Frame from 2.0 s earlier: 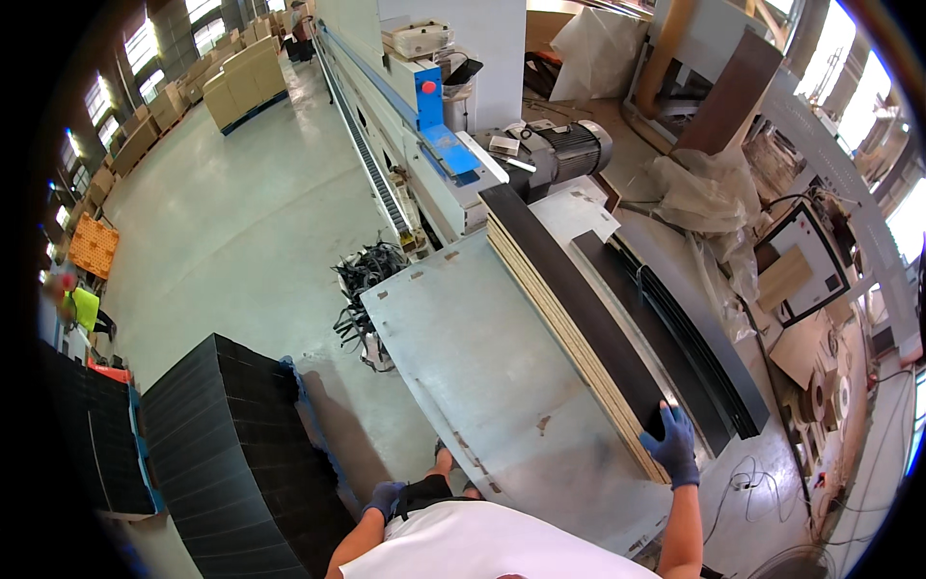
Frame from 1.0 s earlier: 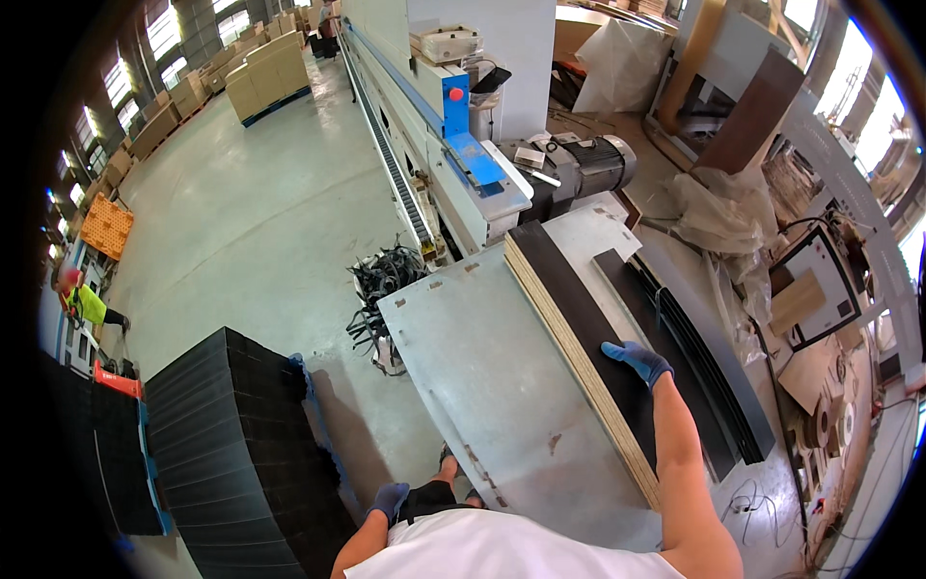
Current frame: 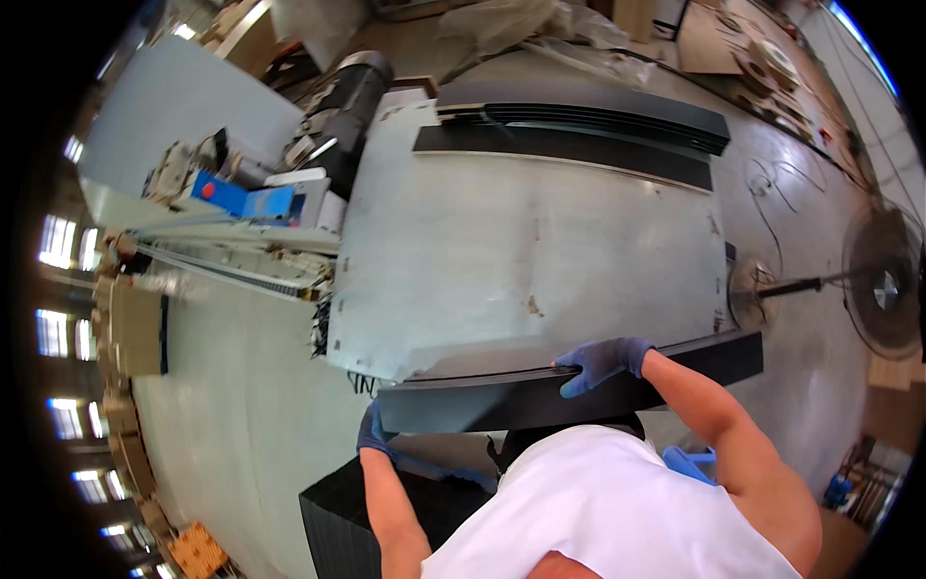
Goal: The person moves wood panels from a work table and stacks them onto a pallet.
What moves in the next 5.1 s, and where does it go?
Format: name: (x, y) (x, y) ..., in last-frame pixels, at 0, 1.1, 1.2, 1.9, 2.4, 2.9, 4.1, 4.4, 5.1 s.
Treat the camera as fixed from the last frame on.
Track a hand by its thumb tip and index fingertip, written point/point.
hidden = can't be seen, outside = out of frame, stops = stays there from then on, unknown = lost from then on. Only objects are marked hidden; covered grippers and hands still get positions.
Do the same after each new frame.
bundle of long dark wood panels: (564, 398) (646, 401) (642, 396) (567, 329) (545, 343) (554, 353) (628, 539) (625, 549) (608, 574)
left hand: (385, 396)/(396, 394) (409, 415)/(432, 422) (408, 415)/(429, 420) (380, 320)/(403, 298) (388, 320)/(407, 298) (421, 348)/(422, 336) outside outside outside
right hand: (570, 391)/(560, 361) (753, 297)/(744, 315) (754, 298)/(744, 317) (784, 291)/(777, 284) (790, 292)/(772, 276) (755, 275)/(748, 269) (532, 387)/(534, 392) (519, 427)/(524, 434) (610, 474)/(611, 476)

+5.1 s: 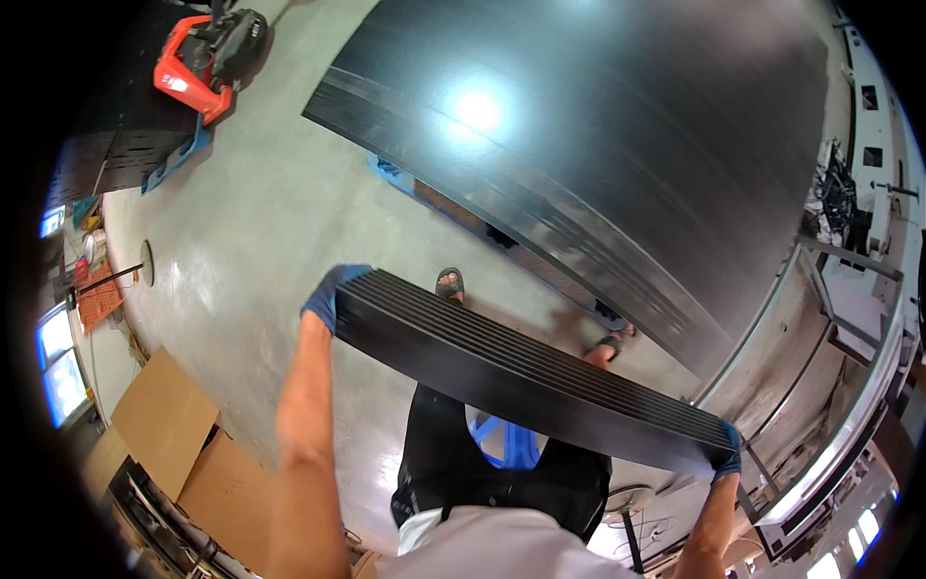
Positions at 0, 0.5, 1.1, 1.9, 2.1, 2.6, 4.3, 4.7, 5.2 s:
bundle of long dark wood panels: (528, 382) (465, 286) hidden hidden hidden (511, 207) (525, 233) stops
left hand: (367, 279)/(372, 285) (363, 162)/(370, 169) (356, 162)/(366, 164) (440, 195)/(450, 189) (434, 193)/(445, 186) (443, 190)/(448, 181) (432, 253)/(444, 259) (419, 303)/(419, 304) (460, 238)/(459, 226)
right hand: (721, 418)/(711, 416) (649, 377)/(640, 371) (642, 364)/(633, 358) (647, 344)/(638, 338) (647, 339)/(639, 333) (657, 303)/(646, 296) (632, 375)/(623, 376) (589, 419)/(582, 418) (548, 506)/(535, 511)

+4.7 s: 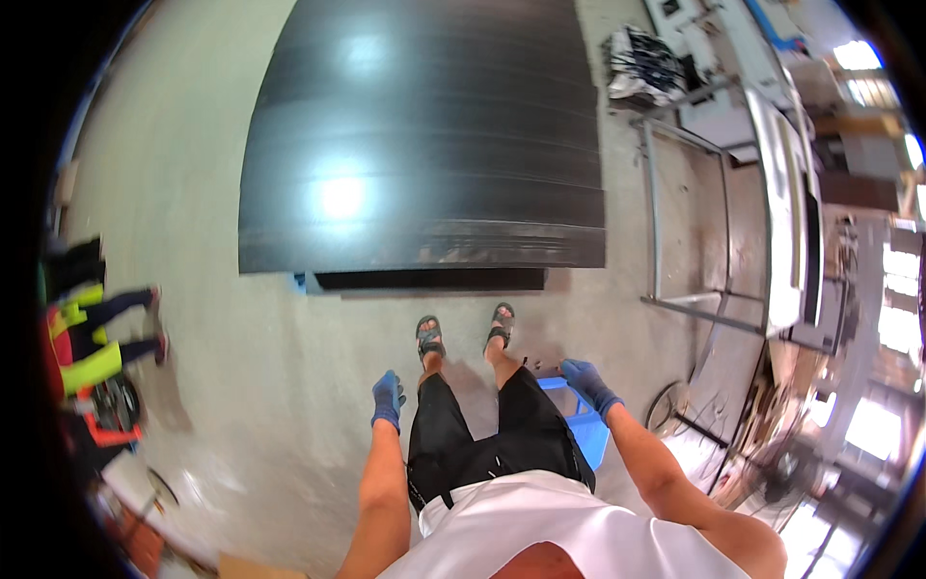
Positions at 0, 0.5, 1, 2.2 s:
left hand: (393, 370)/(394, 372) (388, 308)/(383, 301) (467, 361)/(461, 362) (620, 228)/(617, 234)
right hand: (563, 365)/(559, 368) (589, 445)/(583, 456) (638, 390)/(631, 397) (768, 280)/(770, 277)

